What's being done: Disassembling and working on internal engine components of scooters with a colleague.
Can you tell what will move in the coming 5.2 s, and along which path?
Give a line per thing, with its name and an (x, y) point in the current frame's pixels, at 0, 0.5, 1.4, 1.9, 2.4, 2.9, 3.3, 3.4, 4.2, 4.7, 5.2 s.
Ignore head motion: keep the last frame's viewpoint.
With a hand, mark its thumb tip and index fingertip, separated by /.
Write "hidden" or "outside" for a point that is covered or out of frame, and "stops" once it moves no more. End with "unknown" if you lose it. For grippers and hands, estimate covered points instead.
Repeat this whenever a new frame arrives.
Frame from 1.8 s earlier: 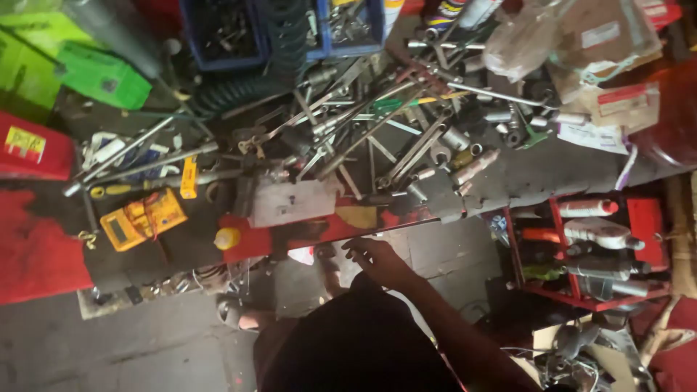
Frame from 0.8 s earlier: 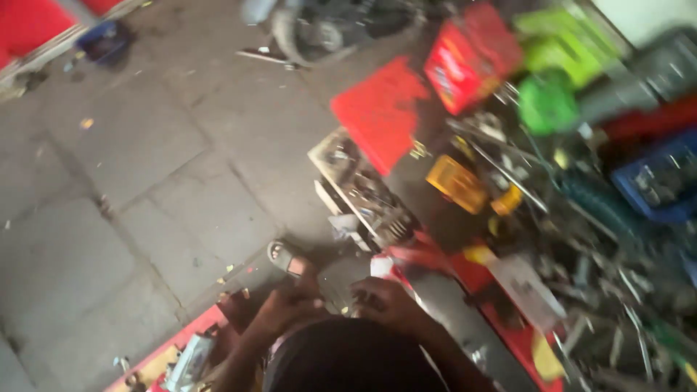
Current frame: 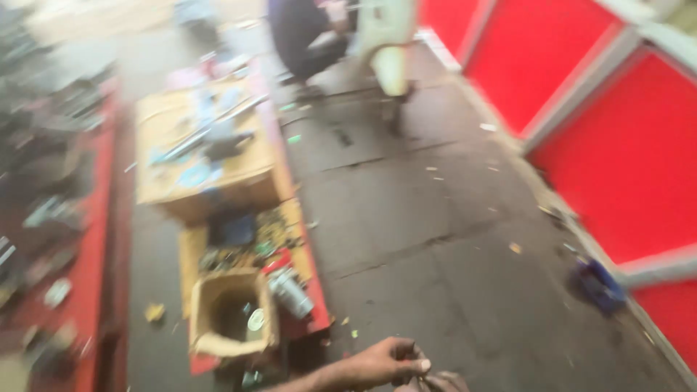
small red tubular tool: hidden (435, 276) (358, 113) (330, 53) (316, 64) hidden hidden hidden hidden outside (309, 2)
tiny brass jet: hidden hidden hidden (354, 50) (355, 22) (355, 30) (355, 34) (356, 32) (355, 22) stops
left hand: (427, 364)/(424, 369) (449, 276)/(448, 277) (391, 82)/(393, 79) (331, 55)/(334, 45) (322, 57)/(319, 63) (314, 23)/(317, 31) (298, 45)/(304, 50) (296, 53)/(303, 58) (301, 45)/(307, 49) outside outside/(317, 0)
right hand: (430, 378)/(435, 373) (446, 292)/(448, 289) (399, 102)/(396, 98) (357, 50)/(355, 50) (357, 22)/(356, 23) (356, 29)/(355, 30) (358, 33)/(357, 34) (357, 31)/(357, 32) (356, 21)/(356, 22) stops

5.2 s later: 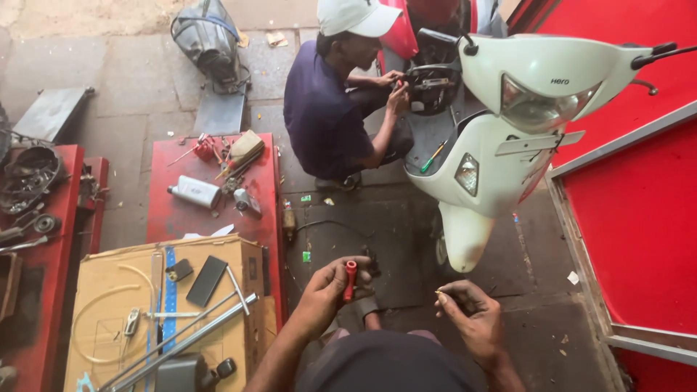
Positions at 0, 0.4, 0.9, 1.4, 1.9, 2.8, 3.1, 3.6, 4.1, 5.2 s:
small red tubular tool: (350, 280) (365, 270) (354, 278) (355, 287) (357, 295) hidden hidden (444, 315) (423, 326) (383, 347)
tiny brass jet: (438, 292) (443, 290) (447, 298) (443, 302) (444, 317) (458, 334) (503, 336) (477, 308) (461, 291) hidden
left hand: (344, 264)/(367, 262) (365, 267)/(371, 266) (349, 263)/(365, 262) (361, 267)/(365, 282) (355, 274)/(362, 286) (365, 288)/(368, 303) (454, 312)/(462, 306) (458, 326)/(460, 305) (415, 313)/(418, 300) (397, 345)/(391, 338)
right hand: (443, 297)/(439, 291) (445, 298)/(442, 291) (453, 303)/(450, 295) (449, 307)/(445, 300) (449, 323)/(445, 317) (466, 338)/(461, 333) (515, 346)/(510, 338) (483, 311)/(480, 304) (465, 294)/(463, 289) (409, 332)/(412, 328)

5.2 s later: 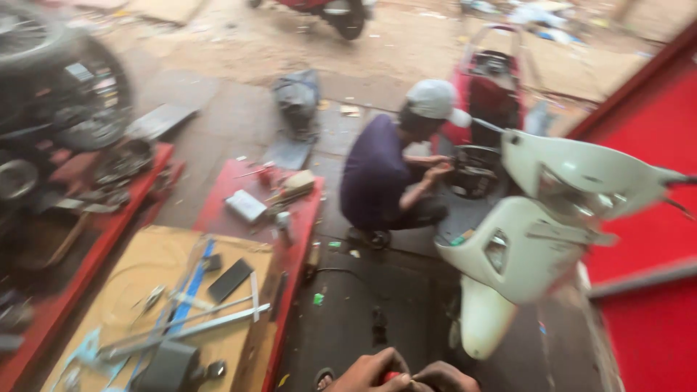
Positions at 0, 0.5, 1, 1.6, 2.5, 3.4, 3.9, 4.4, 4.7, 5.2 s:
small red tubular tool: (391, 377) hidden hidden outside outside hidden hidden hidden hidden hidden
right hand: (417, 381)/(421, 381) (409, 387)/(405, 387) outside outside outside outside unknown

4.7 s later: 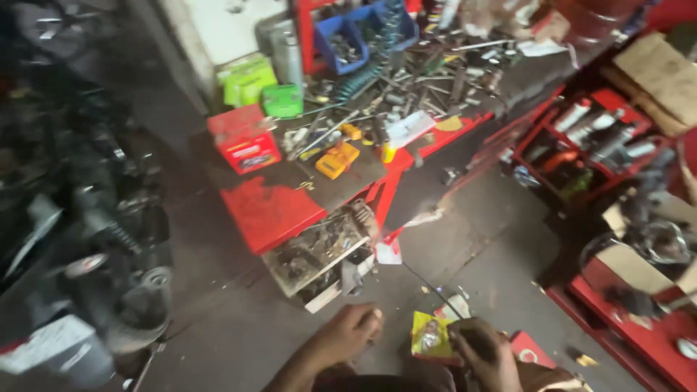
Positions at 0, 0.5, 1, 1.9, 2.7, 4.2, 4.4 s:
yellow spark plug box: (351, 132) (351, 132) (351, 132) (325, 155) (487, 145) (499, 145) (479, 151)
left hand: (378, 318)/(375, 332) (336, 241)/(340, 255) (280, 238)/(277, 239) (287, 182)/(290, 191) (446, 181)/(451, 173) (464, 181)/(469, 172) (448, 186)/(452, 177)
right hand: (452, 344)/(452, 335) (439, 270)/(437, 263) (458, 252)/(451, 246) (468, 199)/(460, 199) (475, 173)/(468, 162) (486, 168)/(500, 163) (476, 172)/(485, 166)

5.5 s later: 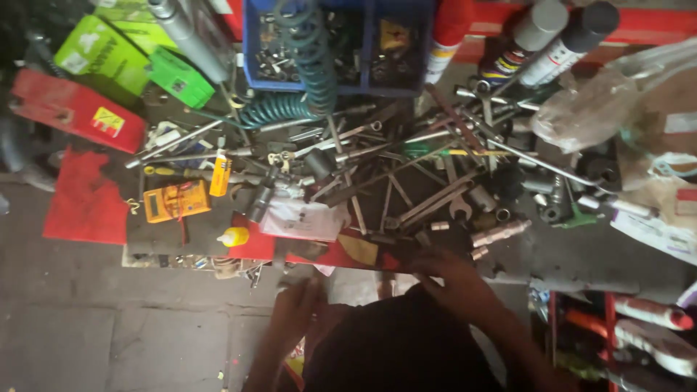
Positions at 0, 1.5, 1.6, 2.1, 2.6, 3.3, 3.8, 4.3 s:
crumpled clear plastic bag: (577, 114) (577, 114) (577, 114) (577, 114) (577, 114) (577, 114) outside outside
left hand: (315, 282)/(319, 299) (336, 284)/(336, 285) (331, 284)/(332, 284) (337, 284)/(335, 285) (313, 291)/(320, 299) (338, 258)/(342, 271) (340, 262)/(341, 263) (328, 274)/(326, 273)
right hand: (419, 279)/(412, 267) (383, 228)/(372, 207) (374, 231)/(362, 210) (365, 240)/(356, 221) (370, 251)/(362, 243) (521, 292)/(502, 263) (655, 114)/outside (682, 120)/outside

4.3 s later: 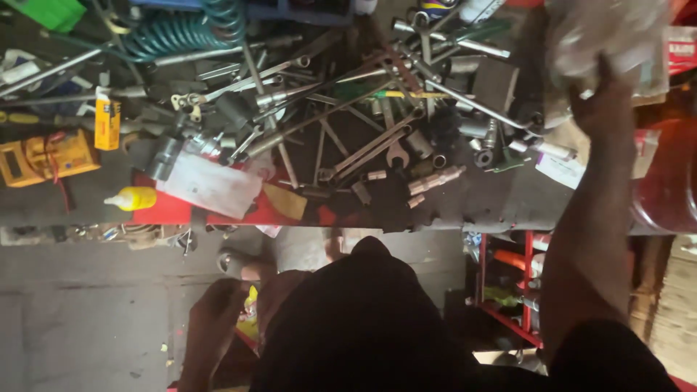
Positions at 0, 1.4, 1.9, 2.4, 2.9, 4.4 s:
crumpled clear plastic bag: (599, 38) (458, 62) stops
dark T-wrench with reddish handle: (327, 113) (347, 132) (311, 147) (304, 142) stops
chrome T-handle socket wrench: (323, 84) (341, 81) (311, 84) stops
right hand: (581, 83)/(617, 49) (442, 153)/(443, 121) (409, 156)/(408, 135) (341, 84)/(352, 72) (351, 115)/(353, 76) (233, 361)/(219, 351)

